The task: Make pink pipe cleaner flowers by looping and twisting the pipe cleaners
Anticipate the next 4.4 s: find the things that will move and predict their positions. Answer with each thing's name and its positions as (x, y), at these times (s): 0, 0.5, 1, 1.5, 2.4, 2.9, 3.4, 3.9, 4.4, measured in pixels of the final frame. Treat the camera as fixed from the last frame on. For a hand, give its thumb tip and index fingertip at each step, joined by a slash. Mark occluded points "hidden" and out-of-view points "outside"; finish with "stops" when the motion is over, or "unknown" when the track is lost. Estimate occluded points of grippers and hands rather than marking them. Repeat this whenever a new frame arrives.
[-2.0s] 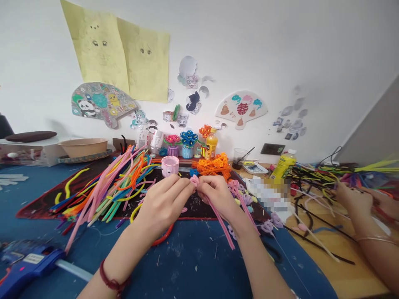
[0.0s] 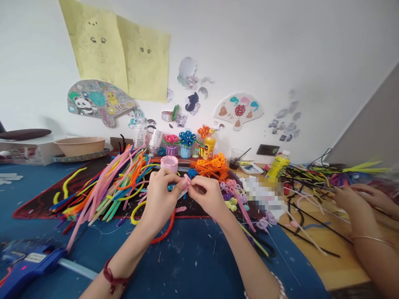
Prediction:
left hand: (187, 179)/(186, 186) (183, 180)/(186, 187) (190, 182)/(190, 181) (190, 184)/(193, 186) (192, 182)/(188, 171) (188, 177)/(191, 172) (188, 178)/(191, 176) (187, 180)/(191, 173) (183, 177)/(187, 171)
right hand: (188, 186)/(192, 195) (191, 187)/(193, 195) (195, 185)/(200, 193) (194, 188)/(200, 195) (195, 183)/(189, 168) (189, 185)/(189, 169) (192, 184)/(191, 175) (190, 179)/(190, 172) (195, 177)/(192, 171)

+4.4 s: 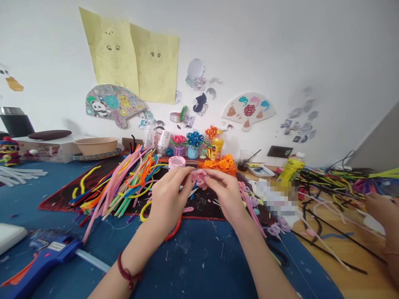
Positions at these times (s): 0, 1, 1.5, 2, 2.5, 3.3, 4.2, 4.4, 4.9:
left hand: (191, 177)/(195, 171) (202, 184)/(197, 179) (200, 185)/(199, 178) (198, 180)/(195, 176) (198, 184)/(198, 178) (203, 187)/(198, 184) (200, 182)/(199, 188) (200, 182)/(197, 189) (196, 182)/(195, 192)
right hand: (203, 177)/(200, 171) (201, 180)/(195, 165) (202, 178)/(197, 163) (205, 177)/(202, 160) (204, 182)/(204, 167) (202, 184)/(200, 177) (203, 179)/(201, 168) (203, 179)/(202, 171) (200, 181)/(197, 183)

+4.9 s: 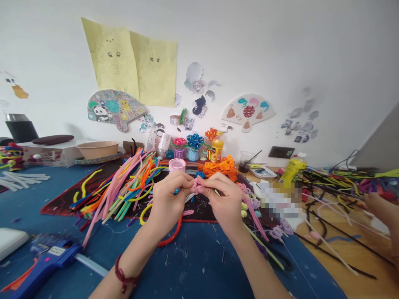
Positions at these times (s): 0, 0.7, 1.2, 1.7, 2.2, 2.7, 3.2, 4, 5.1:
pink pipe cleaner flower: (198, 186) (197, 190) (198, 190) (198, 190) (195, 179) (202, 179) (198, 178) (202, 187) (196, 177)
left hand: (194, 185)/(194, 195) (192, 186)/(191, 197) (192, 186)/(191, 197) (192, 186)/(191, 198) (193, 180)/(192, 175) (197, 187)/(200, 173) (198, 185)/(196, 175) (198, 190)/(196, 189) (195, 180)/(193, 183)
right hand: (198, 184)/(195, 186) (195, 187)/(199, 194) (195, 188)/(198, 195) (195, 188)/(200, 195) (190, 189)/(189, 181) (202, 182)/(195, 186) (194, 187)/(190, 179) (198, 189)/(196, 196) (201, 181)/(202, 169)

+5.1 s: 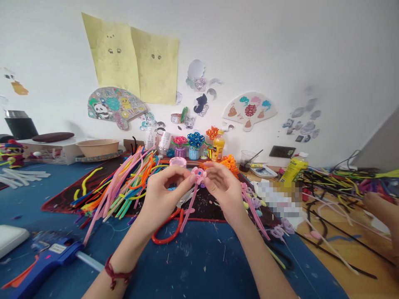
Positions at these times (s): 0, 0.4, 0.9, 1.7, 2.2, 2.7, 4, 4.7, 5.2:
pink pipe cleaner flower: (198, 176) (199, 176) (199, 177) (200, 178) (201, 178) (196, 184) (202, 176) (205, 178) (206, 182)
left hand: (197, 178)/(195, 182) (199, 182)/(197, 182) (198, 180)/(196, 184) (199, 182)/(195, 181) (199, 182)/(197, 184) (199, 185)/(198, 188) (196, 182)/(194, 173) (200, 188)/(209, 185) (209, 192)/(206, 174)
right hand: (203, 179)/(204, 167) (203, 181)/(201, 181) (201, 181)/(200, 182) (202, 184)/(201, 185) (198, 187)/(201, 169) (200, 188)/(198, 197) (202, 180)/(198, 180) (203, 182)/(198, 180) (201, 186)/(199, 187)

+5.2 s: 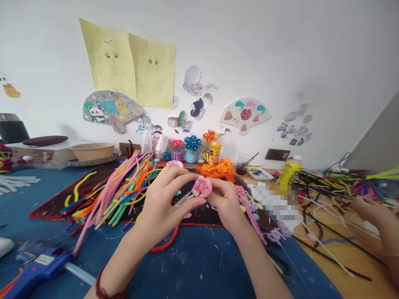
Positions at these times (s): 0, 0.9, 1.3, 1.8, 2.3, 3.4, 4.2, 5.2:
pink pipe cleaner flower: (202, 187) (203, 189) (197, 181) (197, 195) (196, 194) (200, 185) (202, 200) (203, 192)
left hand: (205, 197)/(202, 178) (204, 200)/(205, 184) (197, 189)/(198, 186) (194, 197)/(195, 204) (192, 196)/(193, 205) (188, 184)/(189, 186) (194, 204)/(190, 217) (199, 197)/(196, 206)
right hand: (197, 190)/(195, 192) (201, 189)/(199, 197) (199, 185)/(197, 194) (203, 199)/(207, 206) (199, 199)/(203, 206) (206, 191)/(209, 201) (208, 202)/(216, 212) (203, 200)/(215, 208)

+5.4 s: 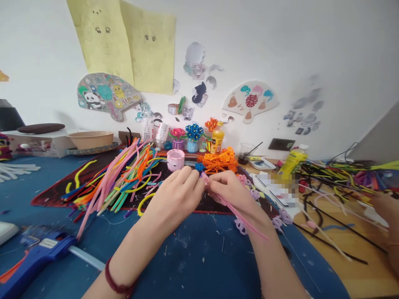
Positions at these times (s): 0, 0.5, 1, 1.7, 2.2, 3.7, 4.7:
pink pipe cleaner flower: (205, 179) (200, 180) (197, 179) (199, 187) (198, 181) (203, 179) (199, 179)
left hand: (201, 185)/(196, 195) (194, 180)/(192, 185) (196, 179)/(192, 190) (195, 187)/(189, 202) (189, 183)/(188, 195) (200, 183)/(197, 194) (191, 182)/(186, 198)
right hand: (206, 186)/(219, 195) (202, 185)/(202, 194) (201, 183)/(199, 192) (205, 192)/(207, 197) (205, 188)/(204, 194) (208, 183)/(212, 192) (201, 187)/(208, 197)

